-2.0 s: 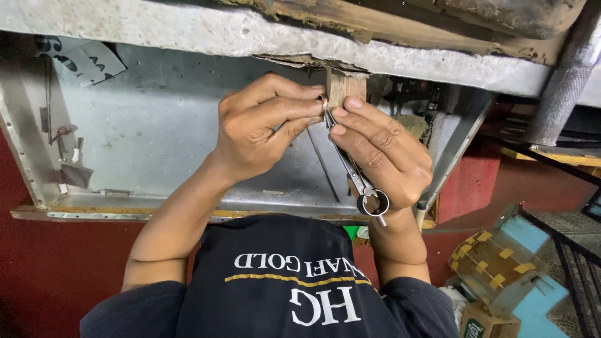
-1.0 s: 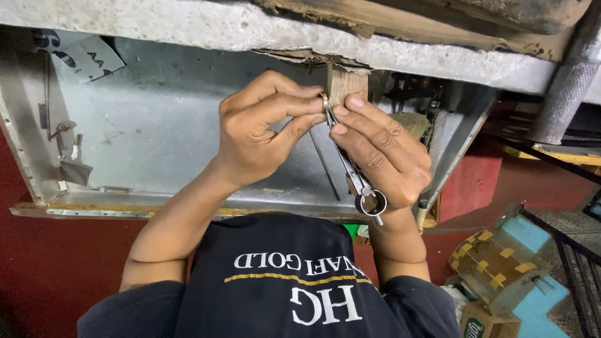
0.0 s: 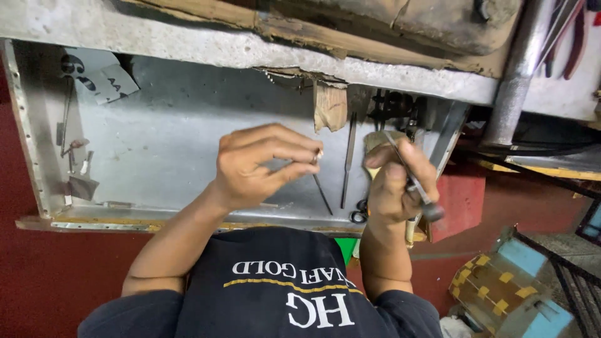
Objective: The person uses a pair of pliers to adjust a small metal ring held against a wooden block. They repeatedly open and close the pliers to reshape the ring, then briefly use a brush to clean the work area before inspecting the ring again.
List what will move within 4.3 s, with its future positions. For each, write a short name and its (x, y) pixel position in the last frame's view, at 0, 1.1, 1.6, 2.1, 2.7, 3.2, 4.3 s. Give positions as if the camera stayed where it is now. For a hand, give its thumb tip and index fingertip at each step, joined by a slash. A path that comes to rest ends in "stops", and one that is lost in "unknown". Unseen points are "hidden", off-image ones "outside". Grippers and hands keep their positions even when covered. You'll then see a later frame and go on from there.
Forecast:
small metal ring: (317, 156) (322, 168) (329, 169) (329, 169) (327, 174) stops
steel spring dividers (plier-like tool): (415, 181) (363, 193) (371, 189) (372, 187) (371, 187) (369, 187) (368, 190)
left hand: (319, 164)/(318, 154) (318, 162)/(324, 151) (322, 175)/(327, 166) (329, 180)/(329, 175) (330, 180)/(317, 162) (329, 186)/(315, 161) (325, 188)/(324, 179)
right hand: (388, 165)/(392, 143) (324, 177)/(342, 170) (338, 171)/(353, 165) (336, 168)/(352, 162) (335, 170)/(352, 163) (332, 170)/(349, 163) (330, 173)/(343, 169)

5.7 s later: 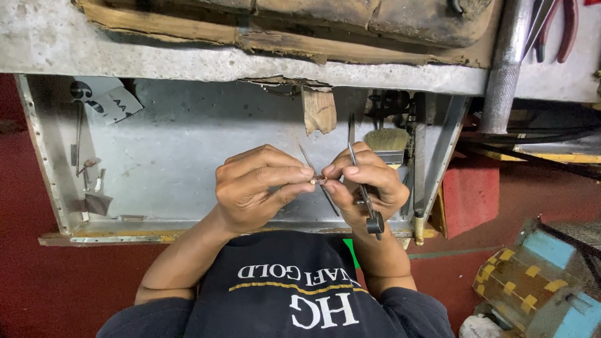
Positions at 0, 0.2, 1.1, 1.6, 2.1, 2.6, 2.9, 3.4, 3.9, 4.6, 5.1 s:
left hand: (313, 182)/(312, 174) (312, 180)/(313, 172) (310, 176)/(315, 174) (312, 182)/(317, 168) (312, 180)/(314, 167) (311, 178)/(313, 166) (315, 179)/(317, 171) (314, 181)/(313, 166) (317, 185)/(316, 177) (317, 183)/(313, 177) (317, 181)/(299, 154)
right hand: (327, 181)/(343, 174) (327, 180)/(345, 174) (327, 179)/(342, 173) (331, 177)/(346, 171) (328, 176)/(344, 172) (329, 177)/(344, 172) (327, 178)/(343, 173) (332, 181)/(350, 175) (329, 179)/(345, 172) (338, 170)/(350, 163) (338, 172)/(348, 162)

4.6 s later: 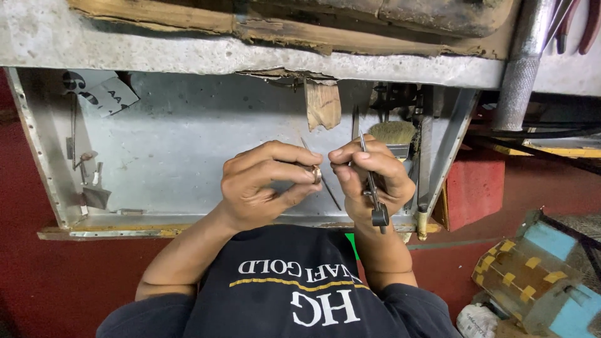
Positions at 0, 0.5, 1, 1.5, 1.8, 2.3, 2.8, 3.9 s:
small metal ring: (316, 175) (315, 173) (325, 177) (326, 179) (320, 175) (319, 176) (318, 177) (310, 163)
steel spring dividers (plier-like tool): (372, 186) (369, 185) (371, 192) (371, 195) (373, 184) (333, 186) (335, 186) (377, 170)
left hand: (320, 182)/(315, 176) (320, 180)/(301, 152) (319, 178)/(321, 171) (319, 181)/(320, 172) (322, 186)/(318, 178) (324, 185)/(307, 163) (324, 186)/(305, 162) (314, 174)/(294, 155)
right hand: (342, 168)/(355, 160) (341, 169)/(352, 159) (334, 179)/(349, 169) (336, 180)/(354, 177) (340, 165)/(353, 158) (335, 175)/(326, 170) (332, 178)/(324, 169) (358, 161)/(351, 152)

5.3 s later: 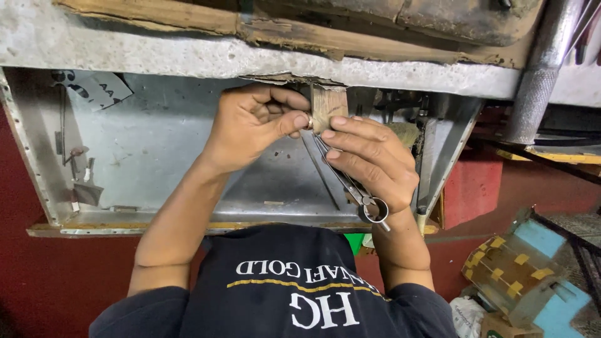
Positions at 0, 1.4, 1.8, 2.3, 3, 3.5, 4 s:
steel spring dividers (plier-like tool): (352, 187) (344, 176) stops
right hand: (327, 164)/(319, 157) (322, 151)/(317, 149) (325, 153)/(314, 149) stops

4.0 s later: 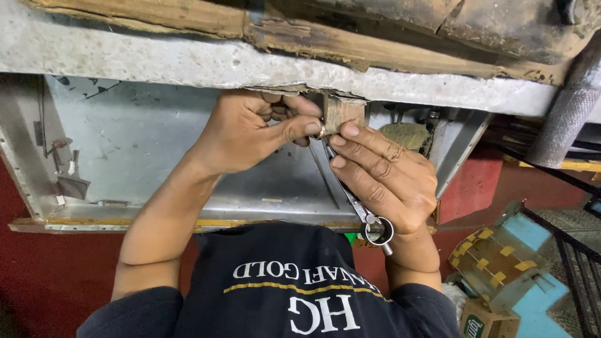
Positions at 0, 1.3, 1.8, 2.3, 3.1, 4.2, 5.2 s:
steel spring dividers (plier-like tool): (354, 197) (359, 201) (351, 206) (347, 198) (346, 211) (348, 225) (352, 231)
right hand: (338, 173)/(325, 166) (335, 167)/(326, 165) (334, 169)/(326, 165) (334, 157)/(336, 161) (331, 155)/(334, 158) (333, 155)/(333, 157) (341, 166)/(332, 157)

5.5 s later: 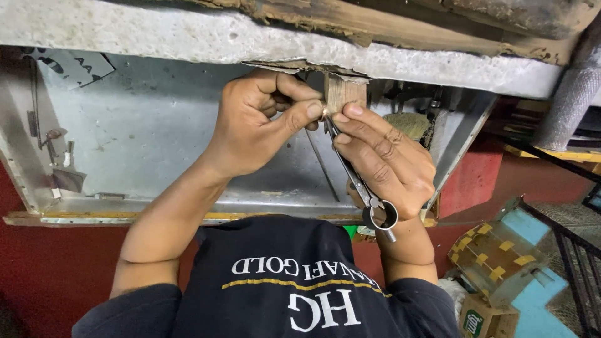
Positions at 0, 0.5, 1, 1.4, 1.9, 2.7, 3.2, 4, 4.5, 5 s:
small metal ring: (324, 110) (323, 109) (322, 108) (321, 108) (321, 106) (298, 113) (318, 191) (328, 213) (324, 210) (317, 212)
steel spring dividers (plier-like tool): (358, 182) (345, 186) (348, 190) (340, 194) (340, 193) (364, 197) (365, 230) stops
paintbrush with cream and orange handle: (403, 151) (403, 151) (403, 151) (403, 151) (403, 151) (403, 151) (403, 151) (412, 165) (407, 167) (370, 192)
left hand: (318, 107)/(317, 101) (317, 108)/(313, 107) (316, 108)/(311, 106) (314, 107)/(310, 104) (314, 107)/(309, 104) (294, 114)/(302, 94) (319, 204)/(322, 191) (326, 212)/(326, 216) (327, 213)/(301, 196) (322, 221)/(279, 214)
right hand: (341, 143)/(335, 139) (335, 138)/(333, 140) (335, 140)/(332, 138) (333, 145)/(329, 142) (334, 141)/(331, 138) (354, 173)/(351, 161) (371, 191)/(371, 186) (407, 198)/(418, 191) (387, 155)/(398, 149) (358, 161)/(364, 140)

